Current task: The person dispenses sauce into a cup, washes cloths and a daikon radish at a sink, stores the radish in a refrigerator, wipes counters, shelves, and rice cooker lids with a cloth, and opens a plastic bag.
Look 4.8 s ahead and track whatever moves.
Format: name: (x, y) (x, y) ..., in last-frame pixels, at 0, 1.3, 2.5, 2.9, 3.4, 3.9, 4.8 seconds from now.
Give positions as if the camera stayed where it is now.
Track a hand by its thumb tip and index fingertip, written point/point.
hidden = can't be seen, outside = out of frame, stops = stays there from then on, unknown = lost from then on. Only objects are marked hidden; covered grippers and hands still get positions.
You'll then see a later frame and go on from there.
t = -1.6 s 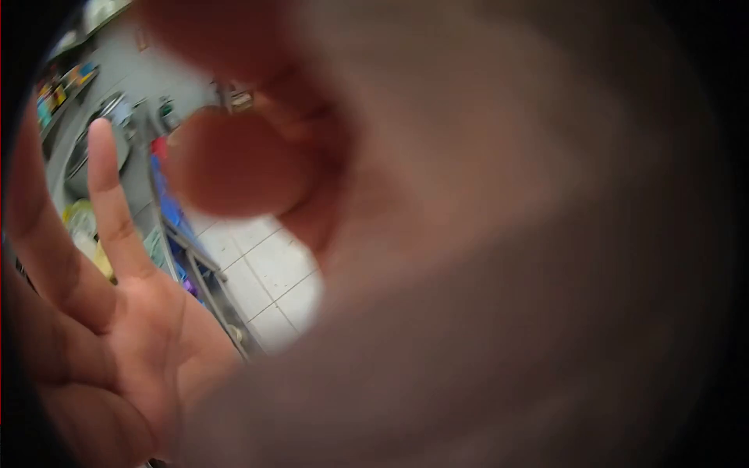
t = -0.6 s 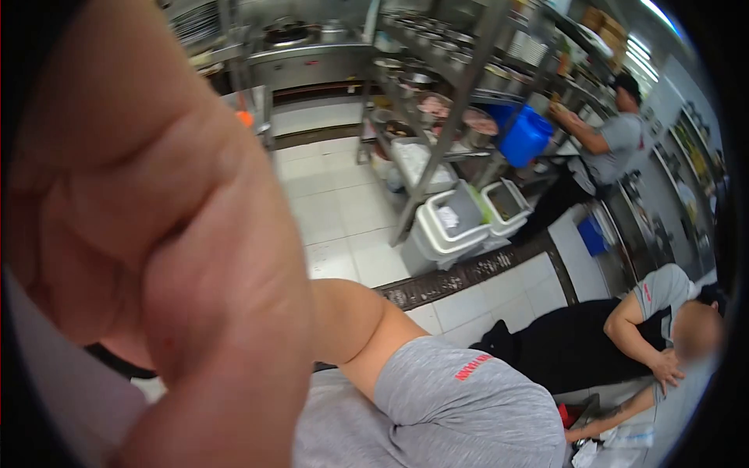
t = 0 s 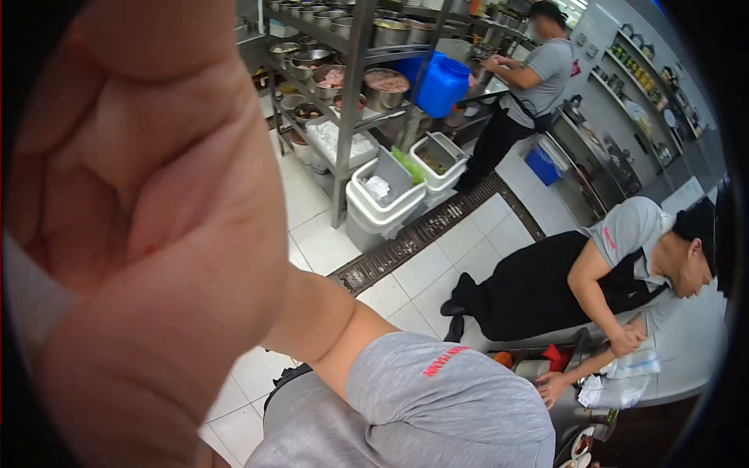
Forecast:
white paper tissue: (35, 298) (370, 180) hidden hidden hidden hidden hidden
left hand: (57, 218)/(130, 138) (258, 235)/(243, 224) outside outside unknown

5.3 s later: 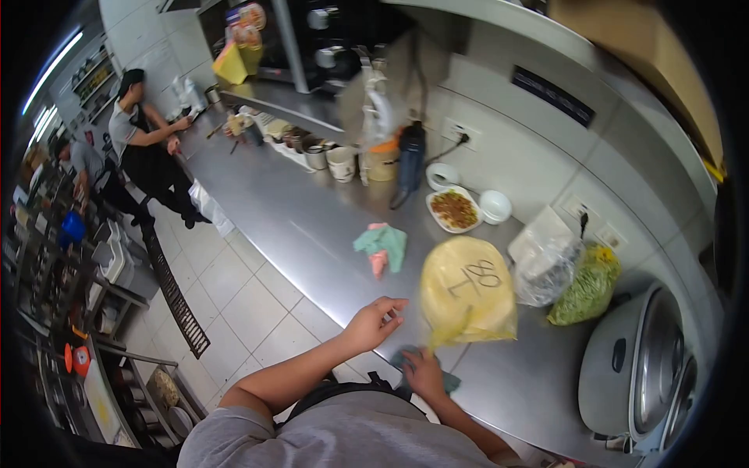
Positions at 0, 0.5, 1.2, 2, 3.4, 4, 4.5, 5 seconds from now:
green cleaning cloth: (421, 370) (330, 242) (208, 181) (224, 165) stops
squeeze bottle of dark sauce: hidden hidden hidden (238, 90) (247, 84) (202, 124) (211, 124) (209, 129)
left hand: (398, 319)/(404, 303) (197, 286)/(198, 278) (156, 262)/(155, 261) (158, 184)/(160, 182) (187, 134)/(191, 133) (187, 131)/(197, 120) (180, 141)/(186, 138) (196, 132)/(199, 124)
right hand: (407, 364)/(409, 351) (304, 256)/(318, 233) (201, 190)/(198, 174) (204, 157)/(212, 148) (240, 86)/(245, 77) (190, 124)/(202, 120) (205, 121)/(207, 118) (203, 125)/(205, 123)

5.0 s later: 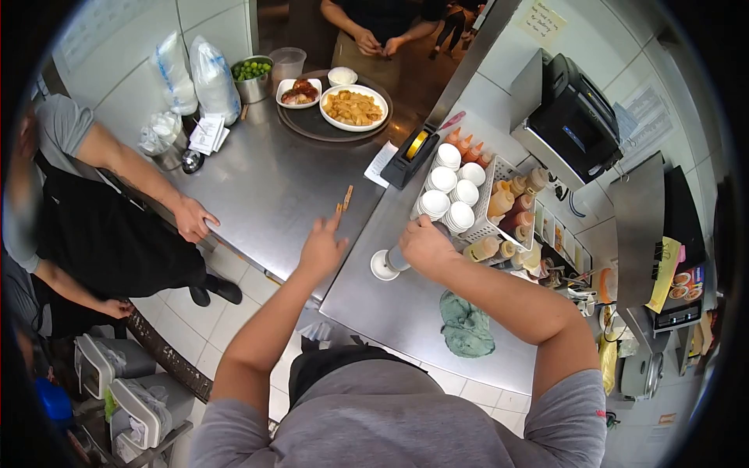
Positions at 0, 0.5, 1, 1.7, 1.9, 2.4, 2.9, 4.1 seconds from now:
green cleaning cloth: (466, 324) (466, 324) (466, 324) (466, 324) (466, 324) (514, 322) stops
squeeze bottle of dark sauce: (412, 249) (416, 250) (435, 281) (525, 210) (514, 213) stops
small white sauce cup: (385, 266) (385, 266) (387, 266) (333, 214) (336, 213) (308, 120) stops
wooden clothespin: (348, 197) (353, 194) (411, 238) stops
black pen: (448, 265) (448, 265) (448, 265) (448, 265) (448, 265) (447, 266) (443, 296) hidden
left hand: (346, 241)/(339, 214) (356, 209)/(357, 203) (392, 284)/(394, 246) (363, 229)/(343, 193) (388, 245)/(380, 209) (454, 279)/(463, 273) (463, 300)/(461, 300) (239, 426)/(234, 423)
right hand: (420, 254)/(412, 243) (425, 251)/(421, 248) (446, 303)/(458, 279) (524, 209)/(546, 203) (538, 240)/(559, 231) (511, 329)/(521, 317) (459, 327)/(454, 322) (322, 364)/(320, 359)

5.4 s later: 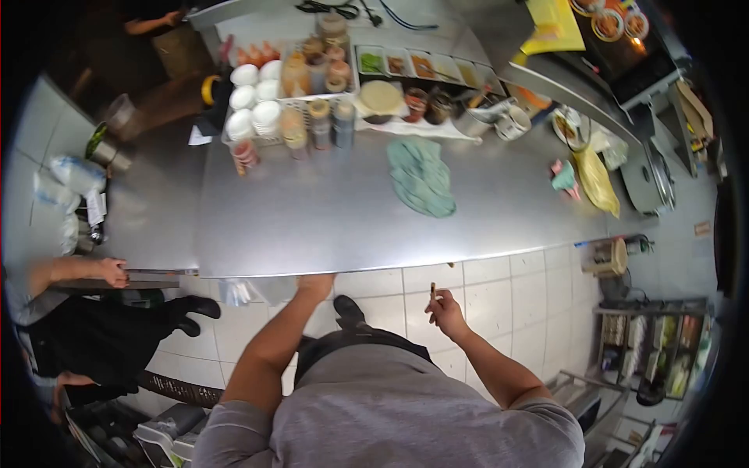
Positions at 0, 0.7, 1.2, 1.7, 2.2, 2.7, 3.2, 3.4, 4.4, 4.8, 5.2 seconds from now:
green cleaning cloth: (420, 175) (420, 175) (420, 175) (420, 175) (420, 175) (420, 175) (420, 175) (420, 175) (210, 227) (154, 189) (134, 234)
wooden clothespin: (433, 294) (414, 294) (352, 300) hidden hidden hidden hidden hidden hidden hidden hidden
wooden clothespin: (238, 165) (238, 165) (238, 165) (238, 165) (241, 184) (340, 268) (332, 282) hidden hidden hidden hidden
left hand: (334, 269)/(329, 262) (334, 285)/(326, 284) (334, 282)/(326, 283) (333, 285)/(328, 281) (330, 285)/(335, 279) (329, 286)/(336, 278) (326, 290)/(329, 279) (327, 285)/(330, 274) (235, 353)/(233, 347) (178, 356)/(179, 353) (110, 296)/(110, 291)
right hand: (428, 304)/(430, 299) (418, 302)/(414, 300) (358, 307)/(354, 308) (333, 312)/(332, 311) (235, 205)/(232, 191) (333, 278)/(326, 255) (345, 295)/(332, 287) (346, 288)/(335, 276) (194, 245)/(195, 215) (136, 211)/(141, 188) (125, 242)/(117, 230)

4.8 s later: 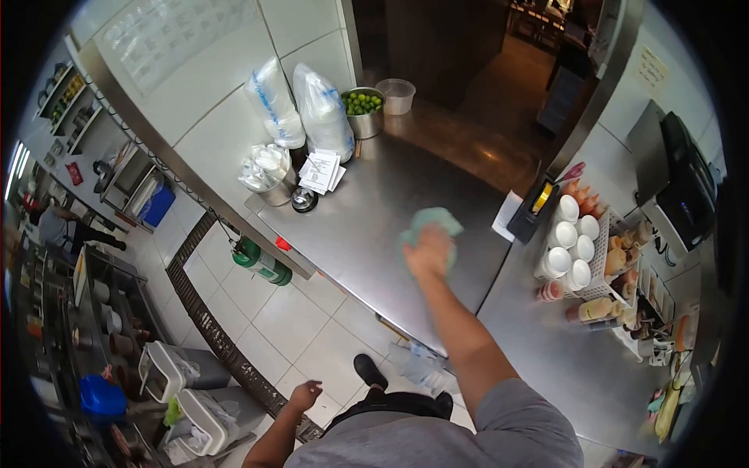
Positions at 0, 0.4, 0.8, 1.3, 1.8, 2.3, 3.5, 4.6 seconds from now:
green cleaning cloth: (431, 234) (372, 255) (443, 131) (412, 146) (470, 192) (251, 253) (145, 193) (140, 125)
left hand: (320, 389)/(319, 384) (293, 291)/(295, 284) (337, 210)/(339, 203) (314, 202)/(312, 192) (265, 233)/(265, 223) (159, 312)/(160, 308) (146, 270)/(148, 274) (139, 196)/(140, 199)
right hand: (407, 246)/(427, 227) (369, 264)/(364, 241) (434, 128)/(443, 118) (403, 151)/(406, 145) (445, 183)/(457, 175) (241, 259)/(239, 251) (138, 190)/(137, 190) (138, 122)/(136, 121)

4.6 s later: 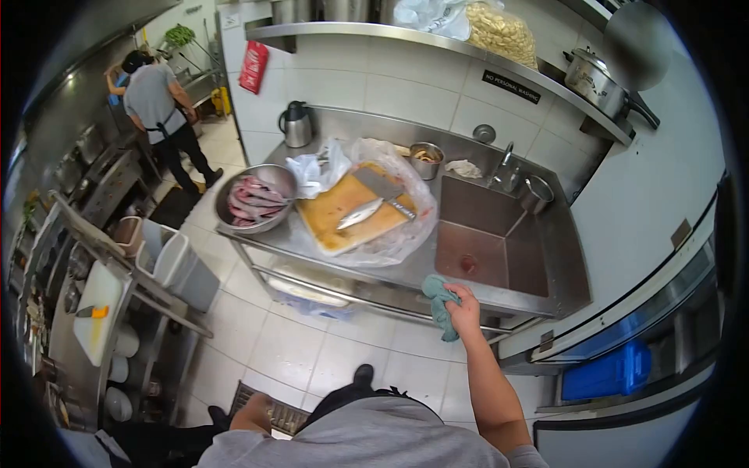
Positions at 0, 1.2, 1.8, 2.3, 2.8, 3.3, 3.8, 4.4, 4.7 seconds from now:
green cleaning cloth: (441, 305) (489, 203) (496, 197) (492, 197) (489, 198) (495, 185) (495, 186) (494, 195) (502, 191)
left hand: (278, 406)/(275, 404) (487, 172)/(482, 175) (491, 188)/(486, 189) (485, 189)/(490, 192) (488, 196)/(486, 198) (498, 184)/(494, 175) (499, 190)/(494, 182) (492, 196)/(493, 187) (501, 190)/(501, 183)
right hand: (449, 304)/(448, 289) (491, 181)/(484, 180) (497, 177)/(488, 184) (491, 175)/(491, 180) (487, 187)/(490, 186) (499, 183)/(495, 179) (493, 182)/(493, 185) (496, 192)/(495, 189) (505, 190)/(494, 197)

